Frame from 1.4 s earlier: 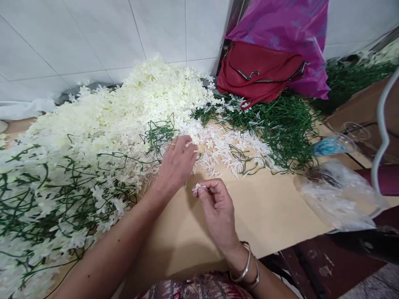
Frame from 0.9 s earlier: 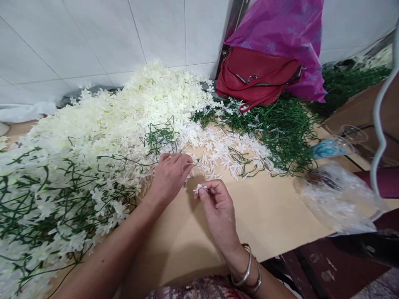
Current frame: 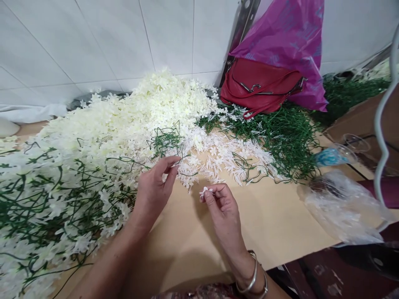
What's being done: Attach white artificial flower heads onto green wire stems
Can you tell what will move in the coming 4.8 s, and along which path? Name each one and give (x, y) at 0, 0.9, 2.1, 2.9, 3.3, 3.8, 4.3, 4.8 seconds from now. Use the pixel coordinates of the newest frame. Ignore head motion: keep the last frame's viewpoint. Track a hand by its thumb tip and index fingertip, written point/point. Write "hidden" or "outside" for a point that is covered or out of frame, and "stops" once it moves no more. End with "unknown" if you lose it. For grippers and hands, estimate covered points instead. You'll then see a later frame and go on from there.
white flower head: (204, 194) (207, 192) (216, 169) (193, 196) (192, 198) (193, 196) (192, 197) (190, 198)
green wire stem: (181, 159) (179, 195) (187, 205) (188, 210) (187, 215) (186, 214) (185, 217) (184, 218)
left hand: (177, 166)/(180, 160) (183, 205)/(184, 206) (184, 181)/(186, 186) (187, 195)/(189, 197) (189, 197)/(190, 201) (189, 196)/(192, 195) (187, 196)/(191, 199) (188, 196)/(190, 200)
right hand: (205, 189)/(205, 193) (206, 189)/(208, 192) (214, 168)/(216, 170) (191, 195)/(194, 196) (190, 197)/(193, 197) (191, 194)/(194, 193) (189, 195)/(193, 195) (187, 195)/(193, 195)

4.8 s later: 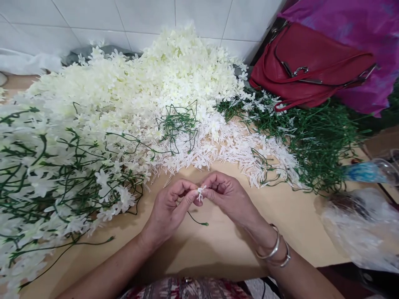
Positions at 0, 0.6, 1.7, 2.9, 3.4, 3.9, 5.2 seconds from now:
white flower head: (200, 194) (203, 195) (207, 195) (207, 195) (207, 195) (206, 233) (197, 220)
green wire stem: (193, 217) (199, 228) (190, 220) hidden (204, 199) (189, 222) (184, 217)
white flower head: hidden hidden (224, 161) (231, 161) (230, 164) (214, 184) (195, 191)
left hand: (197, 191)/(198, 195) (198, 198)/(201, 206) (206, 156)/(206, 157) (216, 214)/(217, 208) (208, 225)/(209, 226) (198, 193)/(198, 189) (191, 189)/(193, 191)
right hand: (198, 191)/(204, 191) (209, 161)/(206, 162) (226, 162)/(224, 163) (232, 160)/(236, 162) (228, 164)/(231, 162) (214, 183)/(214, 180) (195, 189)/(199, 188)

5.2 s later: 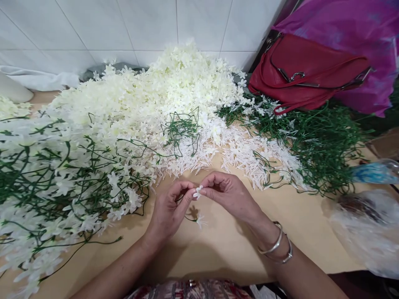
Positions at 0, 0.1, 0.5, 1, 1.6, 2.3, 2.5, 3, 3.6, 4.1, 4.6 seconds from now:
white flower head: (200, 221) (202, 222) (201, 221) (203, 220) (201, 222) (203, 217) (203, 218) (201, 217) (203, 199) (201, 198) hidden
green wire stem: (188, 218) (189, 220) (189, 218) (189, 218) (188, 219) (189, 215) (189, 216) (189, 215) (186, 204) (184, 204) (186, 198)
white flower head: (198, 193) (200, 190) (199, 191) (201, 188) (199, 191) (199, 189) (200, 189) (198, 189) (187, 184) (176, 178) hidden
left hand: (194, 191)/(196, 193) (195, 191)/(197, 194) (195, 191)/(195, 194) (195, 190)/(198, 190) (195, 191)/(197, 194) (193, 189)/(195, 188) (194, 189)/(196, 190) (194, 189)/(197, 192) (186, 185)/(184, 174) (177, 179)/(176, 167) (71, 201)/outside
right hand: (198, 190)/(201, 190) (199, 189)/(202, 188) (199, 189)/(201, 190) (198, 189)/(201, 185) (197, 191)/(202, 192) (200, 190)/(199, 184) (199, 189)/(200, 188) (196, 187)/(201, 190) (211, 181)/(208, 174) stops

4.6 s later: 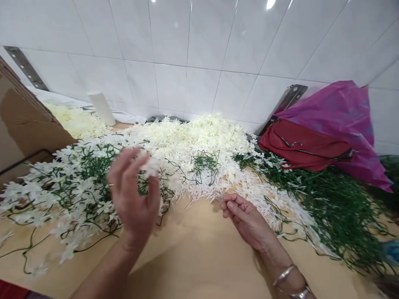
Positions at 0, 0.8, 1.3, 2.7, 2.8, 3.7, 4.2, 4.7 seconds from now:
white flower head: (152, 167) (209, 222) (145, 223) hidden hidden (152, 220) stops
green wire stem: (203, 213) (205, 208) (157, 211) hidden hidden (165, 209) stops
green wire stem: hidden hidden hidden (217, 174) (218, 176) (216, 240) stops
white flower head: hidden hidden hidden hidden hidden hidden (240, 204) (230, 204)
small tangle of green stems: (204, 164) (204, 164) (204, 164) (216, 184) stops
left hand: (156, 176)/(152, 159) (185, 204)/(197, 199) (156, 195)/(170, 193) (208, 171)/(207, 168) (209, 172)/(207, 169) (204, 226)/(210, 225) (221, 209)/(221, 209) (223, 197)/(219, 198)
right hand: (227, 202)/(224, 200) (238, 196)/(238, 197) (211, 188)/(210, 176) (253, 195)/(248, 187) (252, 196)/(248, 186) (247, 201)/(246, 197) (243, 204)/(241, 208) (240, 208)/(245, 206)

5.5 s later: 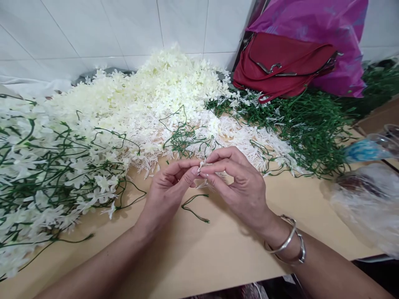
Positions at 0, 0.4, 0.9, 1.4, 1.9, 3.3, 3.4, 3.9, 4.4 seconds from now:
green wire stem: (186, 207) (186, 207) (186, 207) (193, 219) (193, 202) (195, 200) (195, 202) (191, 197) (188, 186)
white flower head: (201, 167) (205, 165) (226, 149) (219, 153) (210, 160) (201, 165) (203, 164) (214, 157) (204, 169)
left hand: (202, 169)/(203, 164) (199, 174)/(200, 164) (206, 194)/(206, 189) (195, 191)/(197, 196) (195, 177)/(203, 177) (193, 171)/(191, 164) (193, 174)/(193, 168) (190, 180)/(190, 185) (184, 171)/(187, 169)
right hand: (205, 169)/(201, 174) (208, 163)/(208, 162) (225, 147)/(229, 147) (216, 153)/(220, 151) (212, 158)/(215, 157) (204, 166)/(209, 166) (208, 162)/(214, 163) (211, 156)/(220, 160) (202, 169)/(212, 166)

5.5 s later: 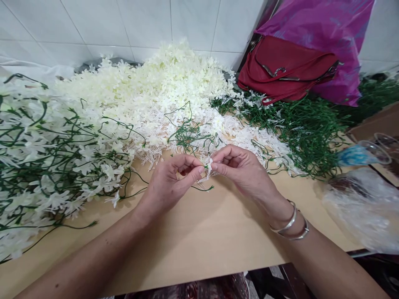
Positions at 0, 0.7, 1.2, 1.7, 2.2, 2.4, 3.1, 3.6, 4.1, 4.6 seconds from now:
green wire stem: (196, 186) (193, 188) (192, 184) (194, 183) (193, 190) (194, 189) (192, 198) (169, 213) (172, 209) (166, 224)
white flower head: (208, 167) (204, 168) (200, 164) (202, 163) (202, 167) (202, 167) (196, 183) (179, 201) (174, 203) hidden
left hand: (204, 168)/(203, 170) (199, 168)/(199, 172) (196, 165)/(196, 170) (196, 164)/(197, 165) (196, 169)/(198, 173) (195, 169)/(198, 173) (192, 176)/(193, 176) (171, 206)/(175, 200) (173, 226)/(177, 226) (199, 160)/(202, 162)
right hand: (209, 164)/(214, 161) (203, 168)/(209, 167) (198, 165)/(204, 166) (201, 163)/(207, 163) (201, 166)/(208, 167) (199, 167)/(206, 168) (209, 162)/(208, 161) (215, 155)/(213, 158) (216, 154)/(213, 153) (223, 148)/(216, 148)

